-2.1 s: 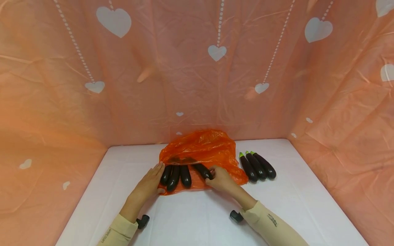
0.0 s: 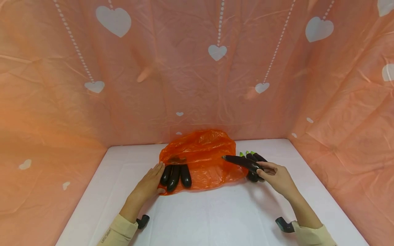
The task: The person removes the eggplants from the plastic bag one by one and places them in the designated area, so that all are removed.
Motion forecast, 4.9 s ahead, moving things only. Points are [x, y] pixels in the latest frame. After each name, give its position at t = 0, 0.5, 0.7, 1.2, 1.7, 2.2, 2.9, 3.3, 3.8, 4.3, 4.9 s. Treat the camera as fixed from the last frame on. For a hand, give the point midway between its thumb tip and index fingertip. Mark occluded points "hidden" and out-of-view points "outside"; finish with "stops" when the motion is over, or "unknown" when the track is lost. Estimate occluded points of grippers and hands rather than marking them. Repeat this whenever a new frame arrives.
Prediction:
long dark eggplant with purple stem: [243, 162] [259, 155] [266, 154] [272, 155] [272, 158] stops
right hand: [254, 168] [270, 163] [274, 161] [279, 162] [280, 165] [280, 169] [275, 163] [258, 163] [241, 165] [224, 169] [204, 175]

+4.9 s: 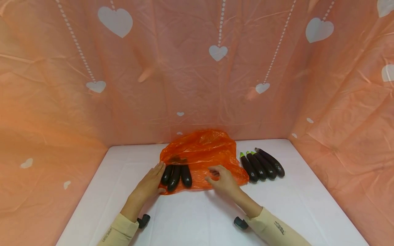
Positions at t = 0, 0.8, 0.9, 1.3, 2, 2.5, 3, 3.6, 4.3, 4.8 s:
dark eggplant with green stem: [186, 174] [186, 174] [186, 174] [186, 174] [193, 172] [204, 171] [216, 172] [230, 170] [248, 167] [265, 158]
right hand: [204, 174] [186, 179] [185, 180] [183, 183] [194, 178] [206, 176] [219, 177] [235, 175] [255, 171] [270, 164]

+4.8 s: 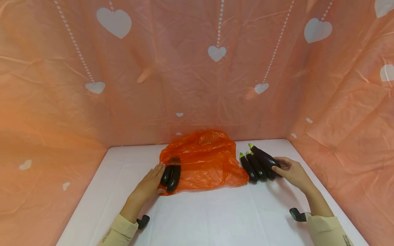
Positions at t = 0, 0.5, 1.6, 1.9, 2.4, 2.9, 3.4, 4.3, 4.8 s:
dark eggplant with green stem: [265, 158] [277, 154] [281, 161] stops
right hand: [270, 164] [280, 161] [287, 169] [287, 169] [283, 163] [260, 163] [236, 170] [201, 180] [189, 183]

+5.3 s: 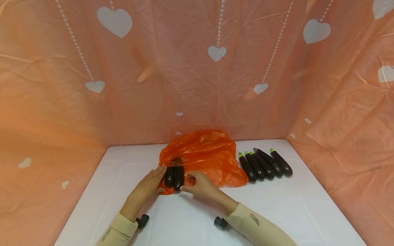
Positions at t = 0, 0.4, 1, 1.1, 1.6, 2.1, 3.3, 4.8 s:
long dark eggplant with purple stem: [179, 176] [180, 176] [180, 176] [181, 176] [185, 175] [192, 171] [217, 171] [259, 152]
right hand: [181, 182] [177, 183] [177, 185] [178, 185] [186, 183] [196, 176] [226, 174] [272, 159]

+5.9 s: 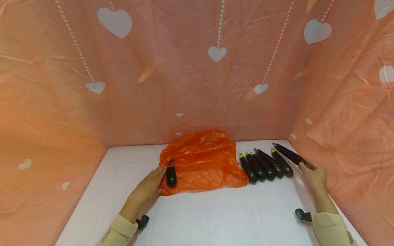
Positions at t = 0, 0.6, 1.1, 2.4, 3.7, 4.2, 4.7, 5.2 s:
right hand: [300, 162] [298, 169] [298, 170] [259, 160] [198, 177] [181, 178] [174, 179] [170, 181]

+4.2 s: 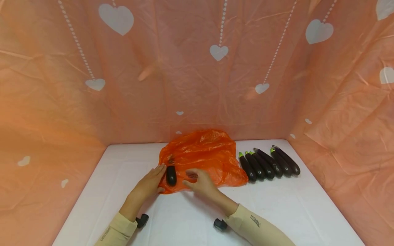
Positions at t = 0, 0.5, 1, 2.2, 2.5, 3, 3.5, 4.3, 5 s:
dark eggplant with green stem: [171, 175] [171, 175] [172, 174] [180, 173] [188, 172] [201, 173] [219, 173] [244, 170] [266, 156]
right hand: [181, 177] [174, 178] [170, 180] [182, 178] [191, 178] [205, 180] [225, 182] [252, 176] [272, 163]

